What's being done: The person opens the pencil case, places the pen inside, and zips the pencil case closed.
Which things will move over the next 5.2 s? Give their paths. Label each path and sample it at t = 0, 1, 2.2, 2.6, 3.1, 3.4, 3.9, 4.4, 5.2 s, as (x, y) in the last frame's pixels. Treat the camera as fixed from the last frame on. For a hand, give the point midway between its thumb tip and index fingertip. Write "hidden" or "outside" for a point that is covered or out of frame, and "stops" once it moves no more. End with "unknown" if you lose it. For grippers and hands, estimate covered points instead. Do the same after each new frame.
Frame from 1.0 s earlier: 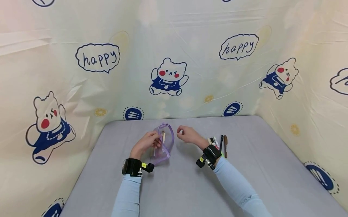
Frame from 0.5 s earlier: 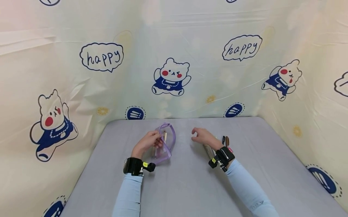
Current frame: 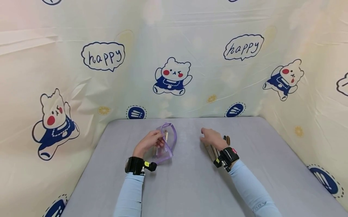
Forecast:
beige pen: (209, 152) (209, 152) (183, 138) (175, 138) (170, 139) (170, 138) hidden hidden hidden
right hand: (196, 137) (199, 141) (178, 127) (172, 125) (167, 127) (167, 127) (166, 132) (170, 131) (183, 138)

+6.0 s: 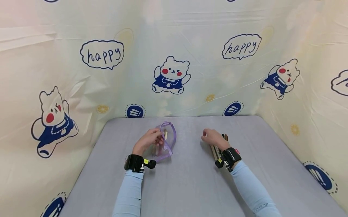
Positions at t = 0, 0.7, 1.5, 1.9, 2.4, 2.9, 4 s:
beige pen: (214, 151) (210, 151) (207, 150) (204, 149) (204, 149) (199, 146) (176, 136)
right hand: (198, 137) (204, 143) (200, 138) (198, 142) (198, 142) (193, 139) (172, 127)

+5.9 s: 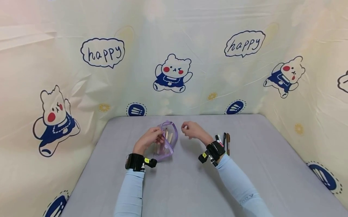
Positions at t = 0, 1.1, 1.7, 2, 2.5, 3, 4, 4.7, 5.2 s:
white marker with black cap: (217, 139) (217, 139) (217, 139) (220, 150) (219, 150) (211, 143) (191, 136) (177, 133) (171, 134)
right hand: (176, 130) (202, 136) (210, 140) (210, 141) (210, 142) (201, 136) (184, 128) (172, 125) (166, 126)

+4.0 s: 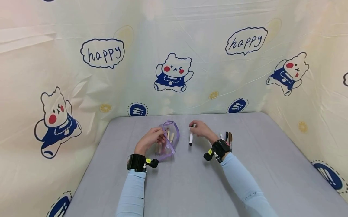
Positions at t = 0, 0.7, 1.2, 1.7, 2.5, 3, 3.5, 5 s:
white marker with black cap: (191, 136) (178, 133) (172, 135) (169, 135) stops
black pen: (227, 137) (227, 137) (227, 137) (227, 137) (227, 137) (227, 137) (227, 137) (227, 145)
right hand: (185, 128) (173, 124) (167, 126) (163, 128) (171, 129) (186, 130) (205, 132) (219, 139)

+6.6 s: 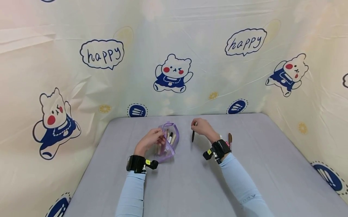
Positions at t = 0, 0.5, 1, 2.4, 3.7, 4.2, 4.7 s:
black pen: (194, 133) (183, 132) (176, 135) (171, 137) (170, 133) stops
right hand: (187, 128) (177, 127) (171, 128) (167, 132) (191, 134) (203, 135) (213, 138)

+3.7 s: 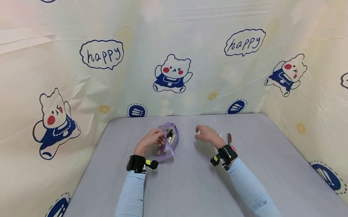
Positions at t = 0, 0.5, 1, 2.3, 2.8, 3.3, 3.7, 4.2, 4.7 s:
white pen with green cap: (223, 145) (223, 145) (223, 145) (219, 145) (211, 140) (205, 138) (197, 136) (188, 134) (182, 134)
right hand: (191, 134) (202, 135) (213, 138) (210, 135) (201, 132) (195, 130) (190, 128) (182, 126) (177, 125)

